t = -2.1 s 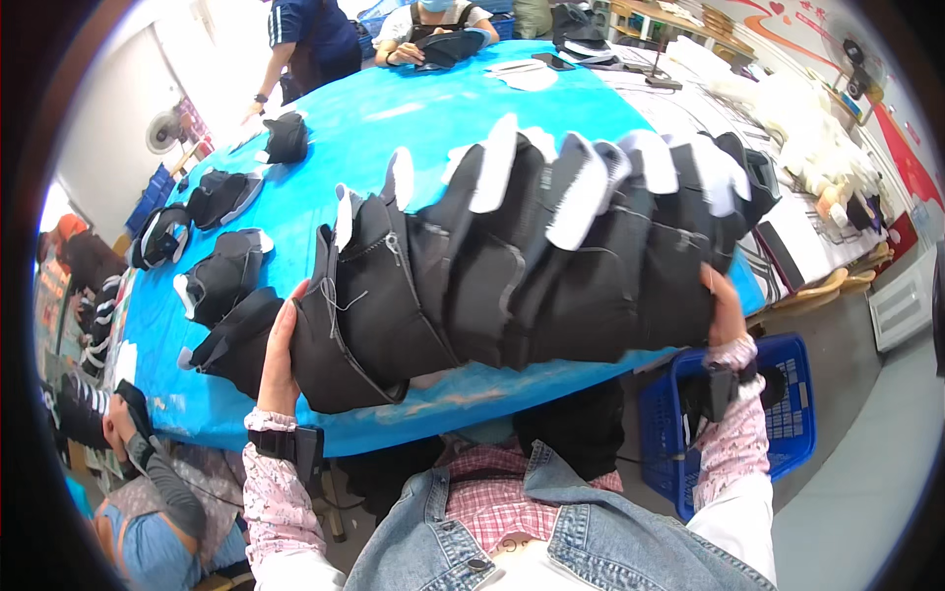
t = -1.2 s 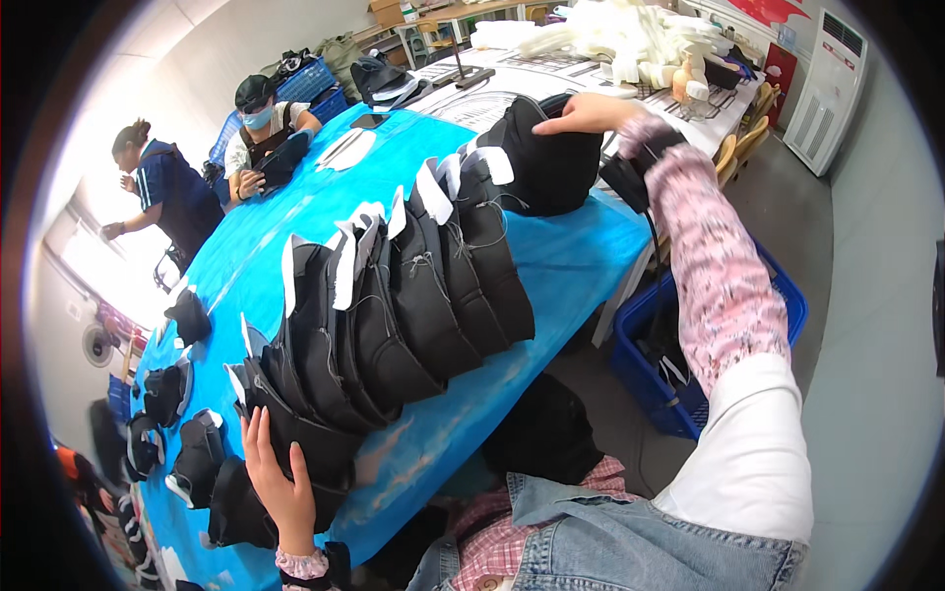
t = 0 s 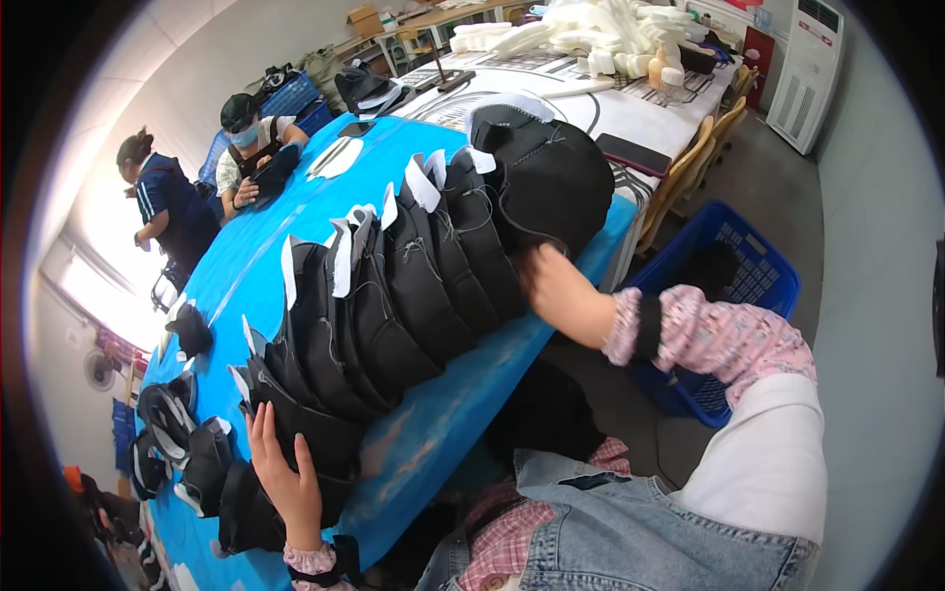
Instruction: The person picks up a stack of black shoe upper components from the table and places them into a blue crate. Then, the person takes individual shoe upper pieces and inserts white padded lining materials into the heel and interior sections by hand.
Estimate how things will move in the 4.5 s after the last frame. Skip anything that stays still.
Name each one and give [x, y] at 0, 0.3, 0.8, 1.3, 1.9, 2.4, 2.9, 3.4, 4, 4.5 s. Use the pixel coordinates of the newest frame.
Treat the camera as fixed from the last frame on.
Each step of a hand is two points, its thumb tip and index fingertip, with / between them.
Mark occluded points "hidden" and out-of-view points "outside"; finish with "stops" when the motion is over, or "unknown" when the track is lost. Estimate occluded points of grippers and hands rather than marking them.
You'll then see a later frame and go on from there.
long stack of black shoe uppers: [376, 313] [376, 313] [372, 327] [371, 350] [649, 316] [731, 286] [727, 317] stops
small stack of black shoe uppers: [546, 180] [555, 184] [544, 204] [562, 231] [841, 256] [832, 209] [759, 282] [759, 282] hidden hidden
left hand: [295, 439]/[268, 409] [252, 494]/[229, 470] [241, 476]/[267, 456] [262, 487]/[280, 466] [360, 514]/[368, 471] [651, 401]/[642, 373] [549, 433]/[541, 405] [507, 437]/[516, 420] [298, 519]/[278, 490] [260, 524]/[225, 515]
right hand: [550, 289]/[540, 272] [602, 133]/[610, 133] [545, 186]/[531, 188] [573, 243]/[553, 228] [877, 246]/[857, 220] [870, 212]/[873, 205] [720, 387]/[723, 386] [682, 374]/[681, 366] [422, 327]/[407, 331] [306, 438]/[311, 432]

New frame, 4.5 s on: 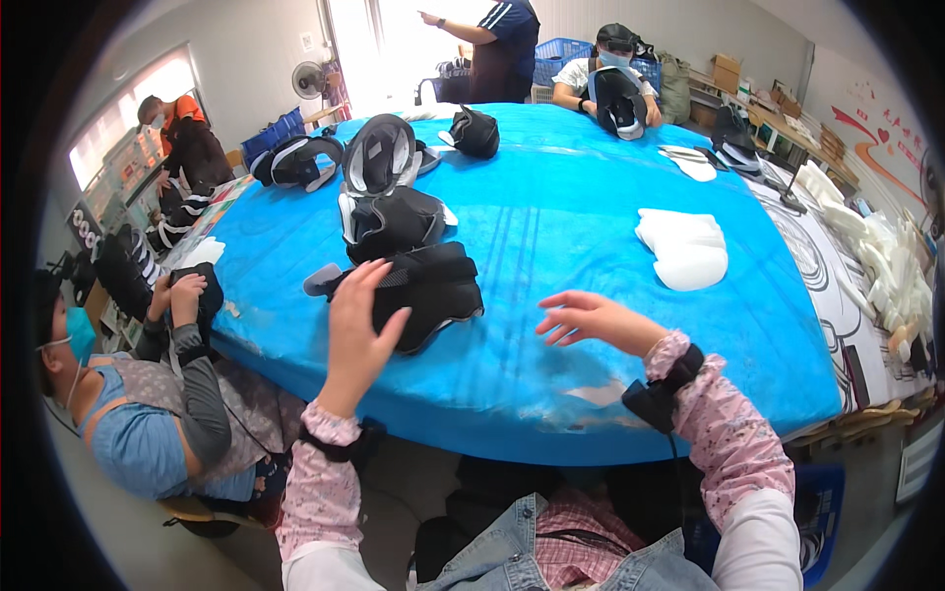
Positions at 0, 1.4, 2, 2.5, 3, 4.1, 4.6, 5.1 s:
black shoe upper with white trim: [416, 293] [616, 290] [615, 263] [638, 220] [606, 192] [561, 222] [570, 235] [578, 225]
black shoe upper with white trim: [394, 222] [394, 222] [474, 182] [493, 183] stops
white heel insert: [691, 266] [691, 266] [691, 266] [691, 266] [691, 266] [685, 277] [686, 265] [701, 250]
left hand: [403, 310]/[386, 265] [625, 298]/[644, 256] [480, 206]/[480, 187] [571, 239]/[594, 244] [573, 262]/[548, 225] [545, 245]/[541, 231] [526, 236]/[522, 220] [519, 233]/[476, 197]
right hand: [553, 310]/[542, 309] [671, 257]/[645, 262] [706, 250]/[678, 240] [691, 254]/[688, 230] [613, 299]/[636, 251] [681, 279]/[718, 263] [700, 253]/[705, 241] [718, 247]/[715, 237]

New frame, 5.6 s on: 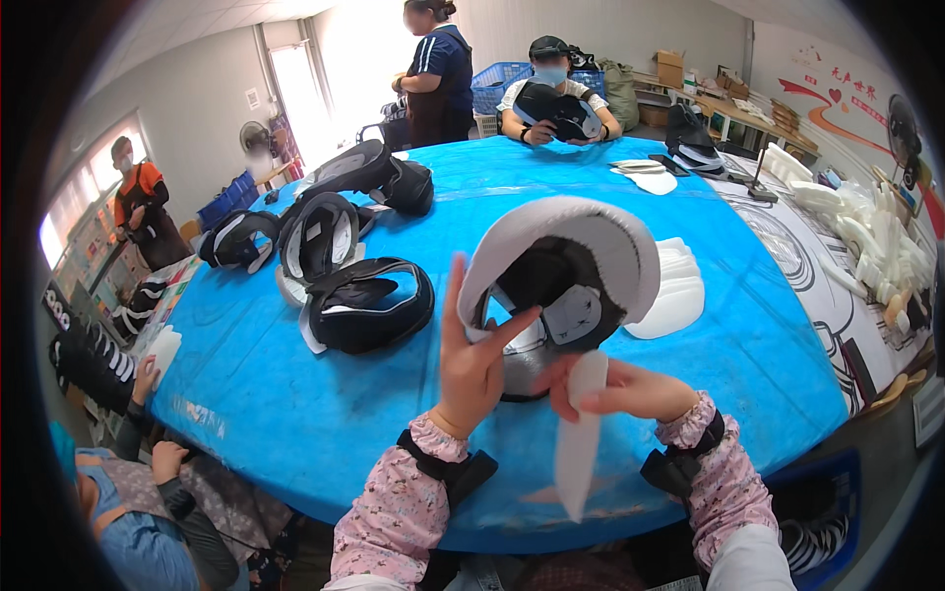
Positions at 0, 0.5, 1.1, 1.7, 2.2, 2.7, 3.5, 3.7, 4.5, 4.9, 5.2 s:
black shoe upper with white trim: [555, 293] [568, 272] [578, 268] [599, 301] [585, 303] [588, 298] [571, 289] [571, 290] [572, 288] [573, 287] [554, 263]
white heel insert: [579, 433] [582, 325] [578, 359] [549, 367] [550, 362] [567, 358] [555, 342] [555, 345] [552, 342] [555, 343] [567, 334]
left hand: [479, 330]/[520, 298] [517, 338]/[511, 283] [549, 422]/[529, 288] [544, 418]/[549, 318] [544, 362]/[541, 334] [552, 374]/[545, 331] [536, 346]/[528, 329] [533, 346]/[526, 332] [532, 348]/[524, 323] [529, 350]/[524, 324] [505, 320]/[505, 272]
right hand: [577, 412]/[542, 391] [623, 299]/[603, 291] [617, 304]/[590, 304] [568, 354]/[568, 350] [565, 381]/[560, 361] [578, 362]/[579, 363] [566, 363]/[575, 361] [560, 369]/[573, 369] [570, 359]/[588, 367] [571, 361]/[591, 370] [590, 339]/[608, 355]

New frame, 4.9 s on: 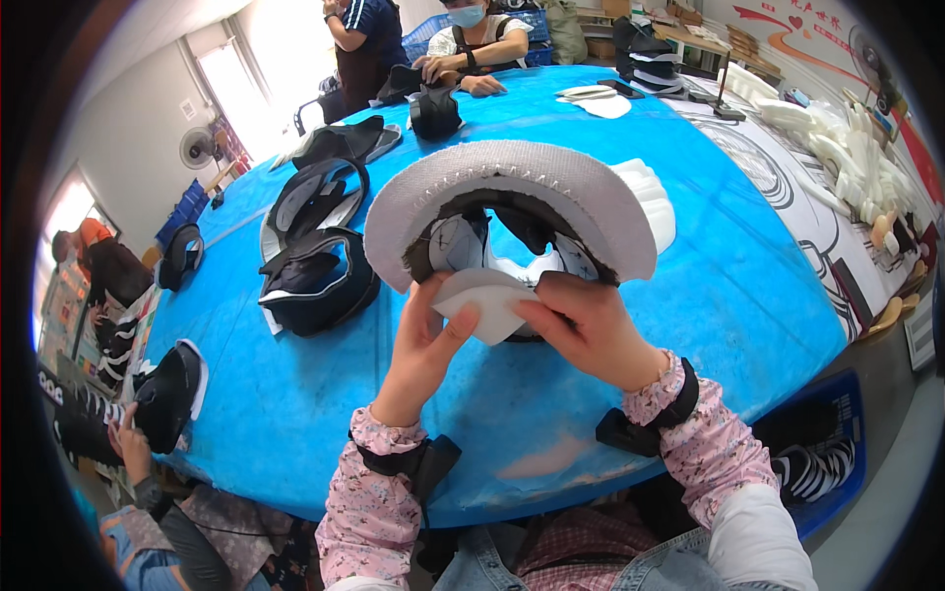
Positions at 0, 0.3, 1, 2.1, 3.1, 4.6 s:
black shoe upper with white trim: [512, 229] [483, 205] [526, 219] [524, 219] [529, 216] [550, 242]
white heel insert: [486, 301] [510, 284] [501, 305] [496, 309] [494, 309] [544, 296]
left hand: [474, 308]/[467, 279] [438, 280]/[430, 226] [458, 303]/[461, 243] [457, 302]/[460, 242] unknown
right hand: [521, 315]/[548, 320] [540, 285]/[565, 301] [516, 307]/[535, 316] [510, 307]/[529, 318] [509, 308]/[528, 320] [557, 281]/[583, 302]

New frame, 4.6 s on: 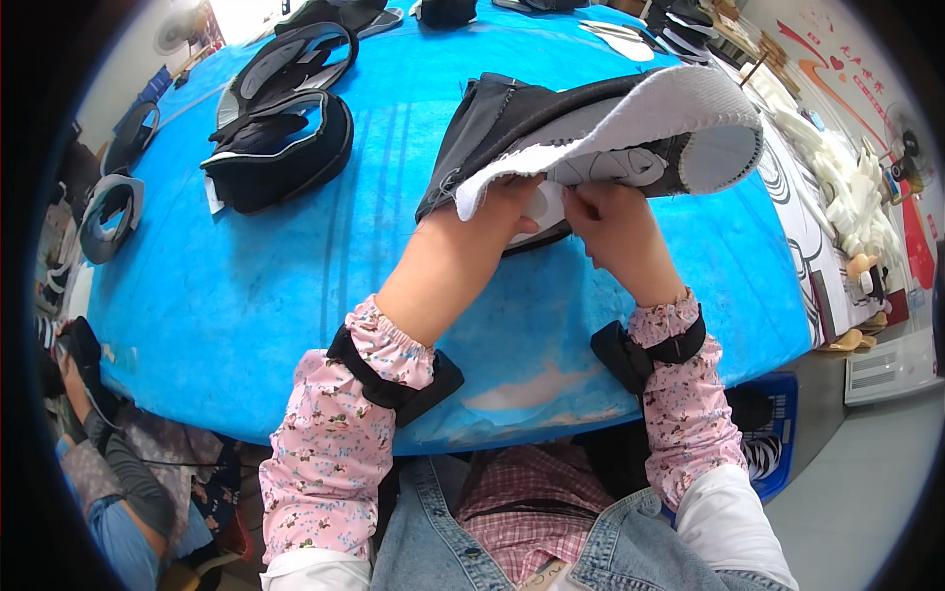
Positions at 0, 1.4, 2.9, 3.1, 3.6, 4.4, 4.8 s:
black shoe upper with white trim: [569, 151] [373, 163] [347, 174] [348, 170] [350, 176] [347, 176] [353, 169]
left hand: [527, 223]/[535, 181] [418, 195]/[408, 170] [430, 215]/[411, 143] [404, 210]/[388, 147] [381, 214]/[375, 167] [402, 201]/[389, 153] [393, 203]/[382, 169]
right hand: [563, 195]/[584, 226] [514, 188]/[515, 176] [482, 198]/[482, 183] [482, 202]/[480, 186] [490, 201]/[488, 187] [480, 202]/[480, 186] [476, 201]/[472, 162]

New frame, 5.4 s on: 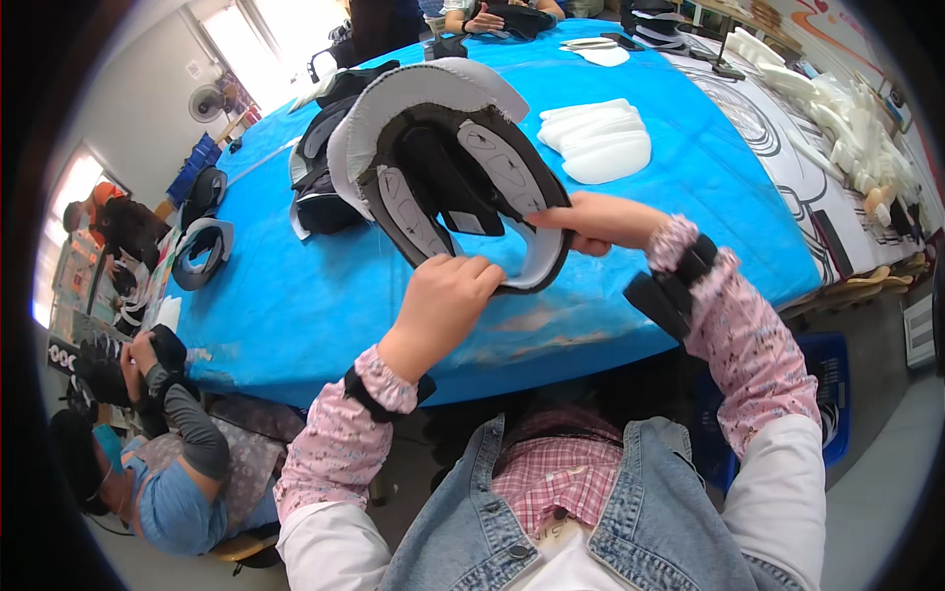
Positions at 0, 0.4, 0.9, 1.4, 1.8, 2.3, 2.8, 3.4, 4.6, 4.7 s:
black shoe upper with white trim: [447, 180] [502, 211] [472, 275] [512, 338] [500, 286] [533, 271] [783, 185] [775, 173] stops
black shoe upper with white trim: [325, 207] [325, 207] [325, 207] [325, 207] [325, 207] [325, 207] [325, 207] [344, 192] [486, 216] [486, 218]
left hand: [501, 297]/[502, 272] [529, 297]/[521, 283] [372, 236]/[421, 303] [382, 191]/[424, 278] [429, 204]/[453, 286] [408, 212]/[418, 188] [328, 262]/[337, 244] [358, 207]/[341, 185] [485, 282]/[427, 242] [491, 295]/[448, 251]
right hand: [537, 216]/[565, 233] [521, 278]/[550, 280] [498, 248]/[528, 277] [585, 163]/[572, 245] [514, 276]/[525, 285] [612, 210]/[617, 191] [809, 241]/[802, 227] [791, 265]/[797, 255] [538, 295]/[520, 269] [544, 302]/[528, 280]

